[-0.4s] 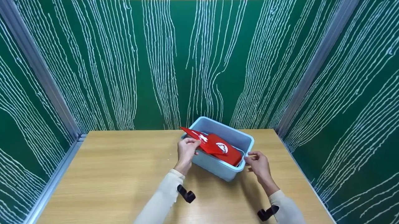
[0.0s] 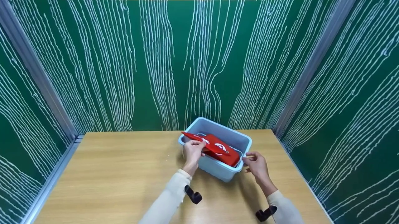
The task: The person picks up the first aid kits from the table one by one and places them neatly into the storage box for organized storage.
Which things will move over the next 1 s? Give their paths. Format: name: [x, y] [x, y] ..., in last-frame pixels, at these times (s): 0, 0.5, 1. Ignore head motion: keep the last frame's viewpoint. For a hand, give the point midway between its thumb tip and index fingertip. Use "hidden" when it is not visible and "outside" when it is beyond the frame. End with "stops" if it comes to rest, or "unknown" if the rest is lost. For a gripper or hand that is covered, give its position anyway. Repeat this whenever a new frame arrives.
red first aid kit pouch with white cross: [204, 142] [211, 147] [216, 149]
left hand: [212, 141] [221, 146] [220, 147]

